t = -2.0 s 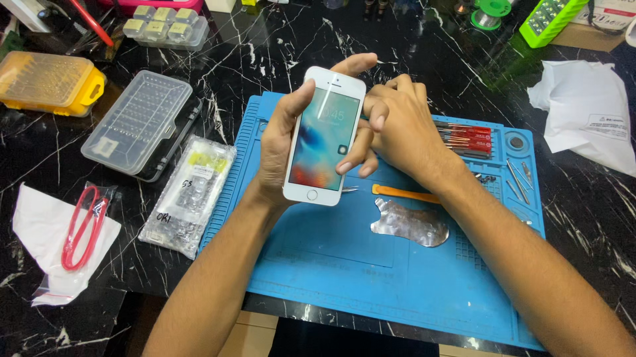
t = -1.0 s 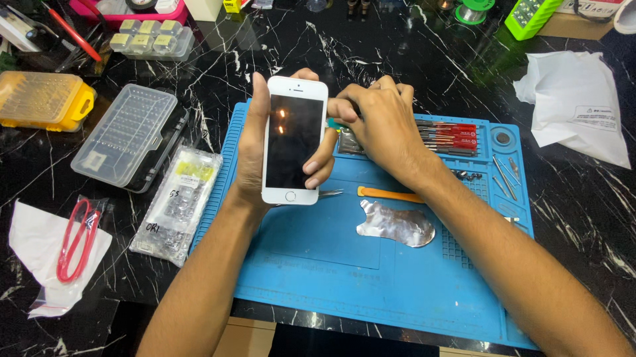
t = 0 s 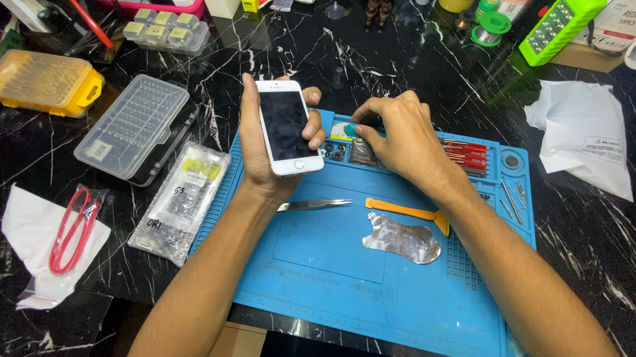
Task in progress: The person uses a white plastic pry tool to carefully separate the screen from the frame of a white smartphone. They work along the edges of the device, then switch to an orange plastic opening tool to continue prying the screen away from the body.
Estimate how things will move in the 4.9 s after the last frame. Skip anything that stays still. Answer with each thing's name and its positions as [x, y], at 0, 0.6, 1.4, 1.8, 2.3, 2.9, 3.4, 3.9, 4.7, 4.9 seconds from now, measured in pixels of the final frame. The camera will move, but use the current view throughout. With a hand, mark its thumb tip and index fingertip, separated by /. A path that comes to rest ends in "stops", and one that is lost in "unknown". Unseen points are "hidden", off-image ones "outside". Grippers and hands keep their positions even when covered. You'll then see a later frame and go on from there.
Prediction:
white smartphone: [288, 127] [287, 126] [293, 135] [293, 147] [285, 154] [280, 156] [277, 160] [272, 163] stops
white plastic pry pick: hidden hidden [334, 176] [313, 188] [308, 206] [307, 207] [303, 201] stops
left hand: [246, 76]/[289, 87] [241, 76]/[283, 85] [236, 83]/[281, 93] [253, 93]/[287, 103] [237, 101]/[272, 107] [229, 104]/[257, 108] [222, 112]/[250, 116] [222, 119]/[250, 121] [226, 119]/[241, 120] [224, 120]/[239, 121]
right hand: [356, 129]/[354, 120] [343, 132]/[343, 126] [340, 180]/[343, 174] [321, 195]/[315, 183] [314, 206]/[309, 201] [314, 209]/[309, 202] [319, 201]/[303, 197] [318, 195]/[302, 193] [311, 196]/[299, 190] [309, 195]/[297, 189]

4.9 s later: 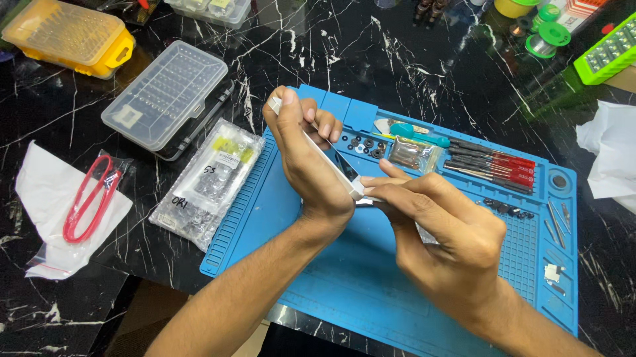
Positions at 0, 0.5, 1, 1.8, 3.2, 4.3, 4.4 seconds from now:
white smartphone: [329, 154] [324, 152] [341, 148] [335, 151] [351, 144] [350, 157] [350, 157]
white plastic pry pick: [369, 199] [372, 198] [373, 221] [378, 210] [417, 177] [368, 212] [367, 210]
left hand: [286, 100]/[299, 103] [284, 102]/[295, 104] [310, 84]/[324, 90] [304, 92]/[310, 102] [328, 86]/[334, 97] [333, 97]/[340, 110] [332, 99]/[339, 110]
right hand: [376, 196]/[368, 187] [390, 198]/[374, 190] [393, 230]/[373, 216] [394, 220]/[381, 208] [422, 166]/[419, 173] [378, 206]/[367, 205] [377, 205]/[368, 205]

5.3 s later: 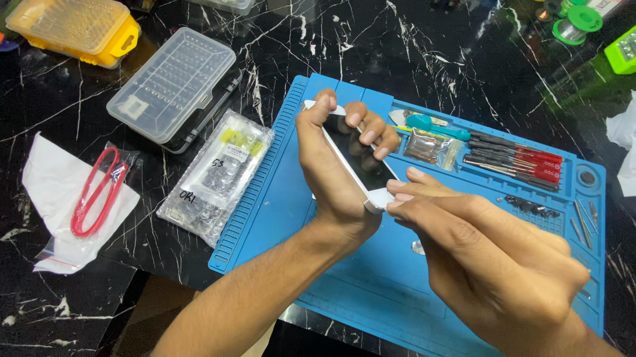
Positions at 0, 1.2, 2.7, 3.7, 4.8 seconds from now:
white smartphone: [356, 156] [345, 157] [370, 140] [400, 160] [414, 179]
white plastic pry pick: hidden [392, 206] [459, 126] stops
thin shiny metal pry tool: [419, 247] hidden [453, 243] [499, 200] [529, 228]
left hand: [329, 101]/[334, 113] [319, 113]/[329, 126] [337, 100]/[364, 96] [386, 103]/[407, 113] [409, 118]/[435, 134]
right hand: [430, 203]/[396, 206] [429, 196]/[398, 196] [443, 264]/[463, 232] [468, 213]/[551, 177] [492, 201]/[506, 203]

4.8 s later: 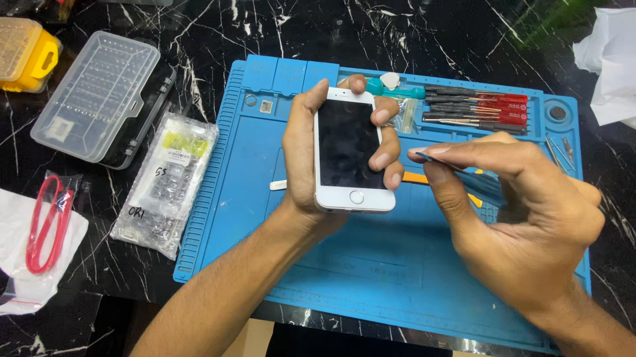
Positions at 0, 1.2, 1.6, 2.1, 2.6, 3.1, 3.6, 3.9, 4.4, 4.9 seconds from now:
white smartphone: [351, 149] [338, 148] [334, 149] [330, 147] [332, 142] [342, 153] [335, 149] [337, 153] [329, 153] [322, 154]
thin shiny metal pry tool: [471, 180] [428, 227] [428, 226] [418, 228] [468, 191] [495, 187] [447, 248] [425, 257] [420, 254] [415, 240]
left hand: [332, 82]/[361, 94] [304, 89]/[326, 100] [295, 86]/[319, 99] [284, 91]/[308, 103] [295, 76]/[318, 89] [322, 74]/[349, 89] [295, 83]/[319, 93] [297, 92]/[317, 99] [286, 95]/[306, 103] [269, 94]/[297, 111]
right hand: [431, 157]/[444, 157] [425, 213]/[395, 194] [434, 199]/[396, 198] [414, 215]/[391, 195] [418, 170]/[408, 176] [442, 162]/[440, 169] [391, 213]/[398, 209] [386, 221]/[386, 219] [398, 225]/[386, 214] [397, 215]/[378, 206]

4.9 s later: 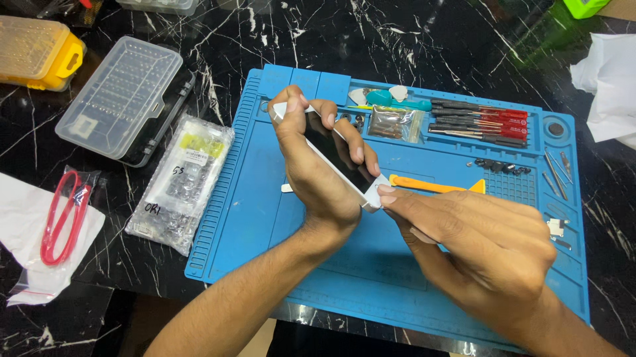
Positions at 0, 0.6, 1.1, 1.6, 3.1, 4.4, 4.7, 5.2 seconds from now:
thin shiny metal pry tool: [422, 235] [416, 237] [416, 226] hidden [388, 257] [419, 233] [422, 228] [400, 248]
left hand: [289, 98]/[313, 114] [288, 100]/[302, 112] [289, 103]/[303, 117] [287, 106]/[302, 113] [283, 112]/[297, 114] [285, 111]/[301, 114] [289, 113]/[301, 115] [283, 113]/[300, 114]
right hand: [405, 212]/[389, 203] [403, 215]/[384, 202] [389, 210]/[383, 199] [388, 207]/[385, 197] [385, 247]/[382, 204] [390, 215]/[386, 201] [391, 206]/[387, 200] [403, 226]/[387, 205]

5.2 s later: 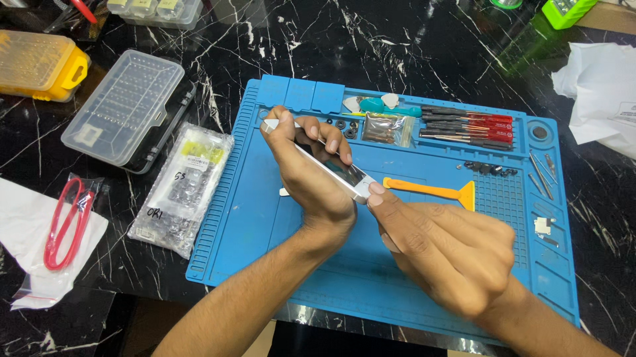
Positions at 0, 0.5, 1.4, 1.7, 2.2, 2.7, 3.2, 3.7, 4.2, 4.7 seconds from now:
thin shiny metal pry tool: [390, 241] [381, 251] [415, 225] [400, 243] [384, 257] [408, 237] [408, 242] [397, 256] [385, 247] [376, 249]
left hand: [280, 119]/[296, 120] [279, 119]/[292, 117] [297, 112]/[307, 122] [295, 116]/[306, 126] [286, 115]/[297, 117] [277, 114]/[291, 115] [274, 110]/[290, 114] [276, 114]/[290, 115] [273, 122]/[275, 115] [274, 123]/[274, 117]
right hand: [392, 221]/[377, 202] [380, 243]/[374, 205] [389, 209]/[376, 202] [401, 231]/[378, 201] [377, 241]/[376, 206] [387, 211]/[377, 202] [390, 216]/[382, 202] [384, 219]/[379, 210] [389, 244]/[377, 206] [373, 242]/[376, 201]

